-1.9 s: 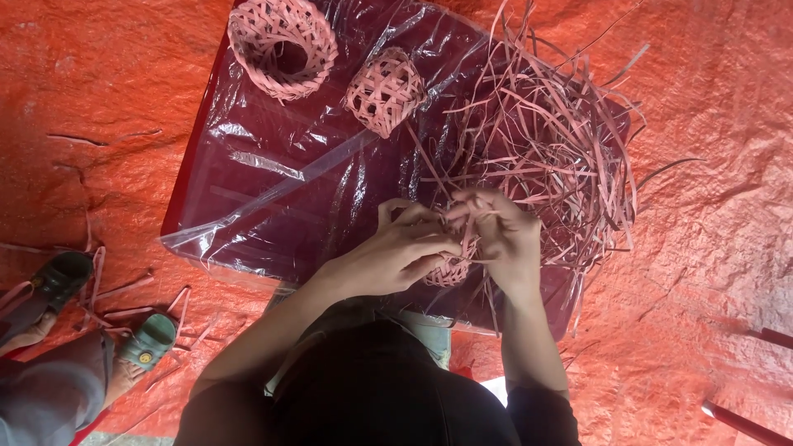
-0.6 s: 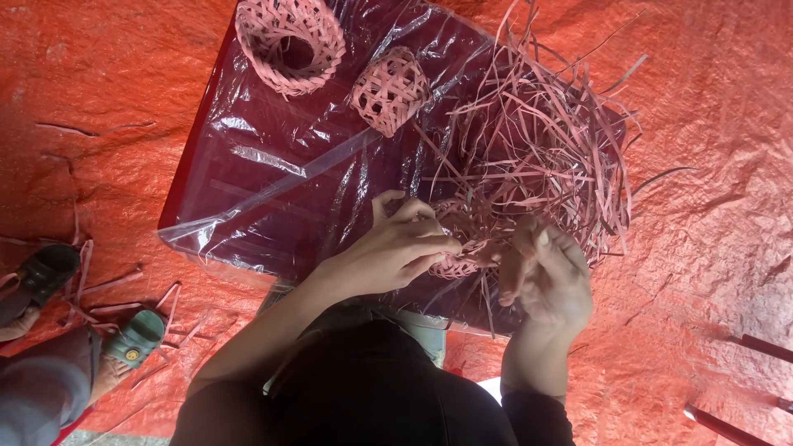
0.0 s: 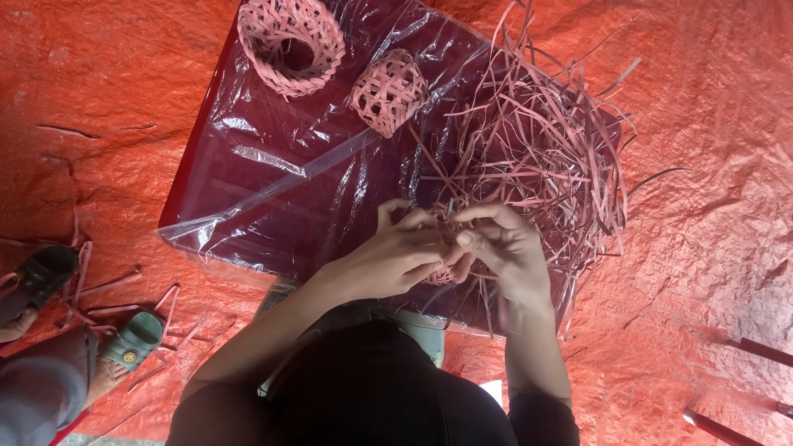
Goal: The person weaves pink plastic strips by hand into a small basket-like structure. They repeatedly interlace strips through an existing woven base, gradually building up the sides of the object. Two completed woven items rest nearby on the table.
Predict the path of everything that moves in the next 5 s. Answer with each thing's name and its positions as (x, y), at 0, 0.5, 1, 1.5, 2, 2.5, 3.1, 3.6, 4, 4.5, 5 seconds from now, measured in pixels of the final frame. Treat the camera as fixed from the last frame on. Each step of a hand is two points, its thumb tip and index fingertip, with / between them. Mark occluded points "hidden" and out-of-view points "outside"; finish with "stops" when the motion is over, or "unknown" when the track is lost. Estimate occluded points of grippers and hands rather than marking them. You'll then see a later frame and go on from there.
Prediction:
left hand: (440, 262)/(440, 270) (442, 265)/(447, 260) (443, 262)/(456, 254) (439, 262)/(454, 254) (437, 267)/(453, 264) (442, 267)/(456, 266) (440, 268)/(451, 269) (440, 267)/(450, 270) (438, 264)/(453, 265) (430, 256)/(443, 258) (437, 265)/(450, 267)
right hand: (464, 237)/(454, 220) (470, 273)/(468, 260) (471, 206)/(488, 187) (466, 198)/(474, 182) (459, 194)/(469, 176) (469, 183)/(470, 180) (478, 231)/(458, 224) (469, 319)/(460, 319) (479, 295)/(450, 304) (472, 310)/(480, 311) (451, 249)/(449, 225)

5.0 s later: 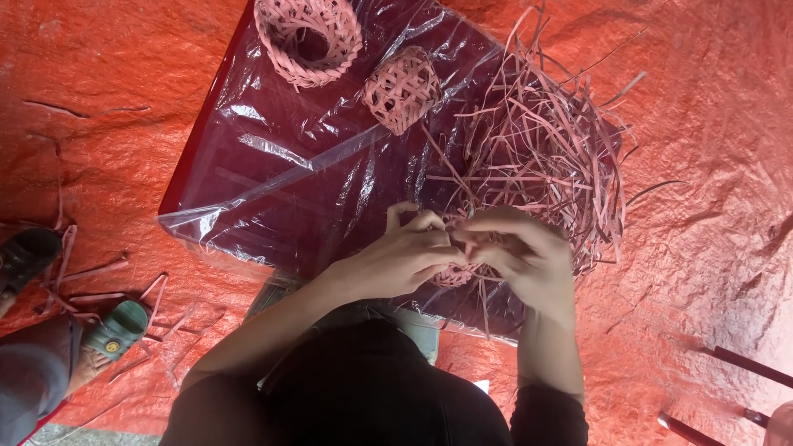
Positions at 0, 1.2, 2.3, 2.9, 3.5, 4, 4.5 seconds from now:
left hand: (443, 265)/(456, 267) (451, 265)/(467, 265) (452, 253)/(469, 255) (450, 250)/(466, 252) (435, 247)/(469, 250) (421, 250)/(462, 255) (433, 259)/(466, 256)
right hand: (464, 250)/(463, 226) (487, 198)/(500, 188) (492, 236)/(459, 228) (484, 245)/(475, 247) (489, 232)/(470, 245) (477, 239)/(458, 254) (475, 235)/(466, 257)

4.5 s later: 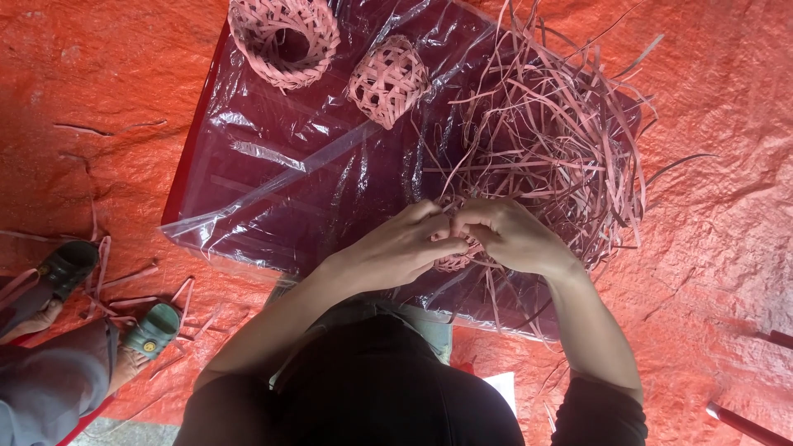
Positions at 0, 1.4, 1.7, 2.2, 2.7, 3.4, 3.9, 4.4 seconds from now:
partly woven pink basket: (456, 242) (468, 233) (470, 233) (470, 239) (473, 239) (472, 241) (477, 241) (474, 257)
left hand: (429, 256)/(462, 251) (452, 231)/(468, 218) (454, 231)/(466, 214) (458, 235)/(468, 220) (456, 236)/(467, 221) (456, 238)/(464, 231) (461, 237)/(469, 229) (466, 257)/(461, 236)
right hand: (469, 229)/(460, 252) (460, 241)/(470, 219) (458, 243)/(470, 201) (460, 252)/(470, 214) (454, 251)/(476, 225) (463, 240)/(476, 229) (467, 246)/(483, 230) (485, 245)/(482, 237)

